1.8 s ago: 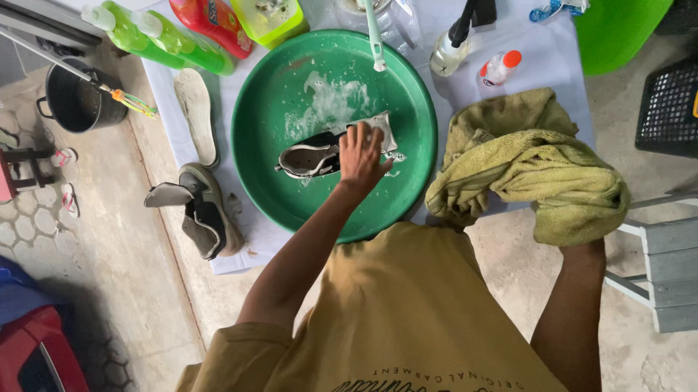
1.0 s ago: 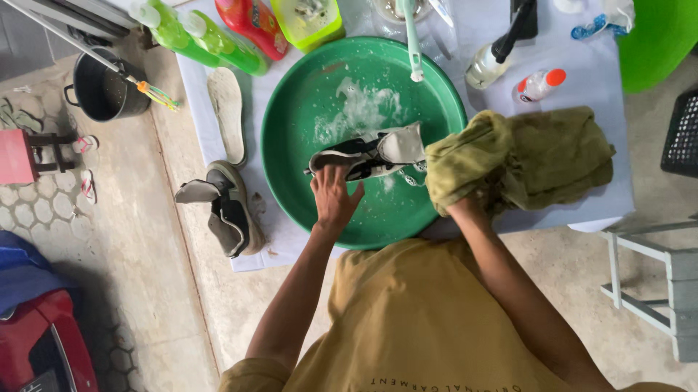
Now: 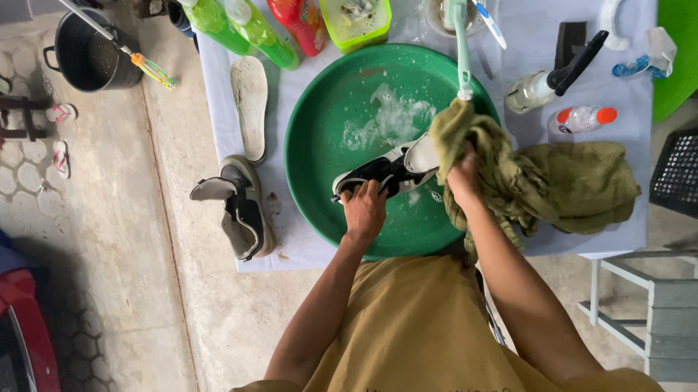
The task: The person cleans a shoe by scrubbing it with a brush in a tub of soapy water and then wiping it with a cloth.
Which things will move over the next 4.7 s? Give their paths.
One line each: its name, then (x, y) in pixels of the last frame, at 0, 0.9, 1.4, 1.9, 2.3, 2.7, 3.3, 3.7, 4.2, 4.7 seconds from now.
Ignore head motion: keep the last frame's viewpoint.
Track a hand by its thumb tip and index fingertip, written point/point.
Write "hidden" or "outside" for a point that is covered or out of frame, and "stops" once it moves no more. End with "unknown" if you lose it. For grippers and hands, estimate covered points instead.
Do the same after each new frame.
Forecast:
black and white sneaker: (384, 174) (384, 173) (385, 174) (386, 177) (395, 181) (394, 181) (432, 191) (423, 171) (432, 167) (425, 178)
olive green towel: (532, 180) (530, 179) (531, 179) (532, 177) (536, 182) (536, 189) (550, 192) (532, 210) (550, 218) (562, 205)
left hand: (385, 192)/(377, 192) (386, 194)/(378, 191) (386, 194)/(378, 193) (385, 198)/(376, 197) (387, 201)/(379, 199) (392, 195)/(385, 197) (419, 194)/(420, 218) (407, 188)/(426, 199) (410, 185)/(428, 191) (389, 171)/(405, 188)
right hand: (438, 145)/(445, 134) (428, 152)/(441, 137) (434, 143)/(433, 151) (430, 143)/(451, 123) (477, 134)/(484, 139) (551, 186)/(559, 167) (456, 204)/(458, 201) (419, 275)/(412, 251) (419, 267)/(426, 236) (501, 249)/(484, 228)

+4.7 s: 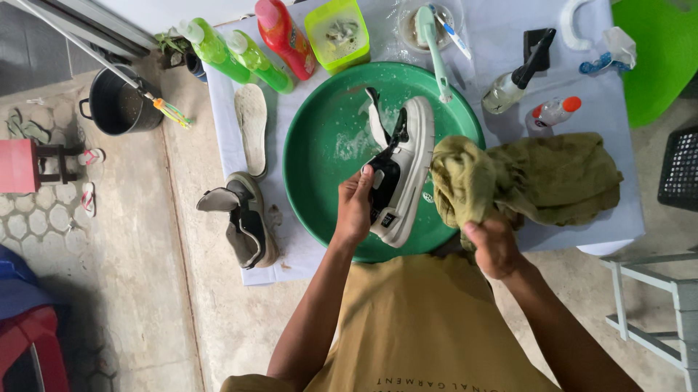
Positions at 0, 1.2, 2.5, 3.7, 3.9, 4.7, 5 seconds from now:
black and white sneaker: (400, 171) (379, 178) (388, 183) (376, 198) (369, 193) (359, 188) (353, 179)
olive green towel: (518, 181) (509, 186) (506, 193) (496, 193) (504, 192) (497, 198) (504, 187)
left hand: (368, 166)/(383, 181) (394, 197)/(386, 198) (381, 201)/(382, 195) (355, 181)/(347, 182) (339, 176)/(334, 175) (316, 167)/(315, 172) (323, 157)/(336, 154)
right hand: (469, 226)/(455, 211) (456, 187)/(446, 198) (488, 220)/(471, 218) (420, 241)/(424, 246) (444, 242)/(447, 257) (469, 213)/(446, 222) (460, 204)/(436, 195)

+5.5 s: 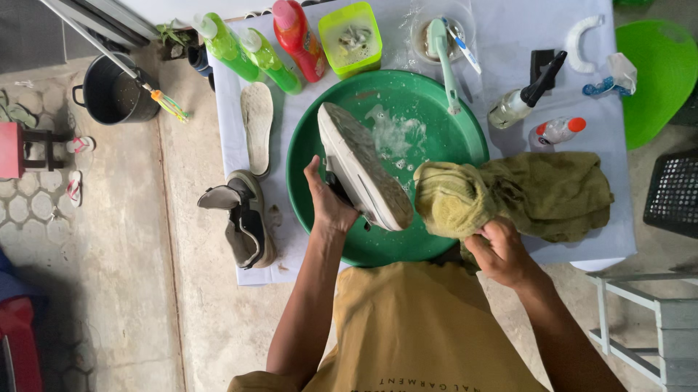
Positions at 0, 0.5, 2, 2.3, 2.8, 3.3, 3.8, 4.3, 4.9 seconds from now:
black and white sneaker: (362, 169) (386, 172) (391, 185) (386, 189) (395, 193) (431, 206) (420, 190) (436, 206) (436, 202)
olive green towel: (508, 197) (518, 205) (515, 190) (516, 204) (533, 211) (530, 188) (522, 190) (524, 189) (530, 193)
left hand: (320, 161)/(355, 152) (380, 175)/(389, 167) (357, 163)/(394, 160) (350, 167)/(388, 163) (360, 171)/(396, 166) (404, 176)/(438, 187) (386, 162)/(424, 164) (421, 171)/(447, 181) (423, 169)/(444, 180)
right hand: (466, 234)/(474, 237) (467, 259)/(463, 224) (519, 176)/(497, 164) (550, 209)/(525, 190) (564, 200)/(532, 197) (441, 221)/(454, 185) (511, 177)/(512, 166) (475, 178)/(495, 143) (478, 156)/(495, 133)

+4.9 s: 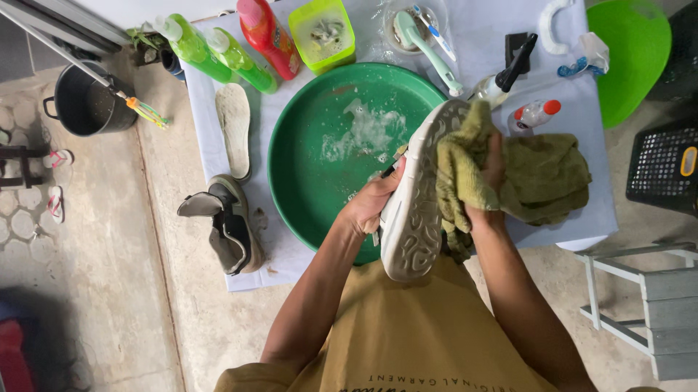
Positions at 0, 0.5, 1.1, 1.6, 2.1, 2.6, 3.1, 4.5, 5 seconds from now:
black and white sneaker: (417, 193) (411, 179) (397, 160) (417, 185) (409, 160) (401, 190) (392, 174) (398, 205) (397, 207)
olive green towel: (507, 176) (499, 184) (495, 191) (503, 161) (498, 184) (494, 172) (487, 183) (492, 174) (494, 174)
left hand: (401, 161)/(423, 170) (401, 160)/(416, 164) (380, 134)/(401, 140) (422, 164)/(430, 172) (404, 137)/(418, 142) (397, 159)/(412, 173) (385, 146)/(401, 153) (404, 171)/(414, 186) (391, 175)/(412, 186)
right hand: (453, 143)/(469, 119) (420, 210)/(425, 177) (416, 241)/(418, 202) (439, 131)/(448, 106) (419, 197)/(422, 161) (428, 137)/(440, 114) (413, 184)/(421, 153) (421, 121)/(426, 107) (422, 139)/(421, 126)

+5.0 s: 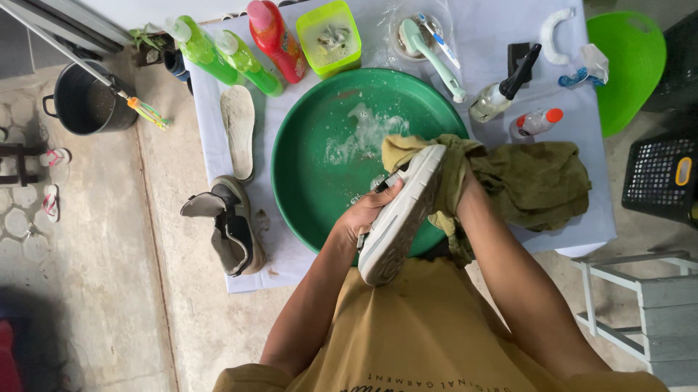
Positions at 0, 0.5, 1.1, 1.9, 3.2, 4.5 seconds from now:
black and white sneaker: (400, 212) (402, 195) (369, 170) (365, 177) (379, 184) (360, 179)
olive green towel: (496, 183) (493, 182) (489, 195) (487, 197) (491, 185) (512, 189)
left hand: (396, 180)/(416, 191) (391, 170)/(408, 176) (339, 150)/(375, 145) (337, 160)/(363, 151) (341, 166)/(378, 160) (380, 198)/(368, 187)
right hand: (426, 146)/(425, 134) (417, 138)/(422, 124) (409, 210)/(403, 193) (400, 228)/(397, 199) (450, 151)/(427, 141) (576, 188)/(584, 172)

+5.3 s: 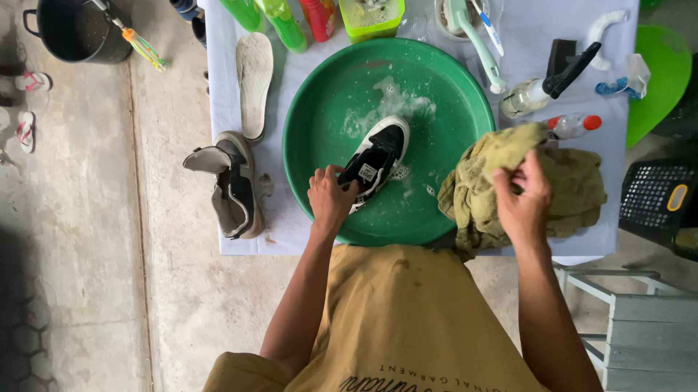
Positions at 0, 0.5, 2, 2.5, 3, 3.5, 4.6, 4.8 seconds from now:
olive green towel: (518, 185) (494, 187) (476, 170) (469, 178) (495, 162) (484, 175) (501, 185) (501, 182)
left hand: (354, 183)/(340, 171) (357, 162)/(350, 165) (343, 150)/(366, 149) (344, 156)/(365, 155) (334, 178)/(340, 178) (333, 199)/(354, 196) (344, 168)/(357, 167) (355, 161)/(365, 155)
right hand: (497, 167)/(510, 146) (410, 172)/(434, 134) (394, 160)/(384, 155) (382, 201)/(369, 193) (539, 143)/(529, 124) (504, 159)/(485, 135) (489, 167)/(477, 158) (482, 173)/(474, 162)

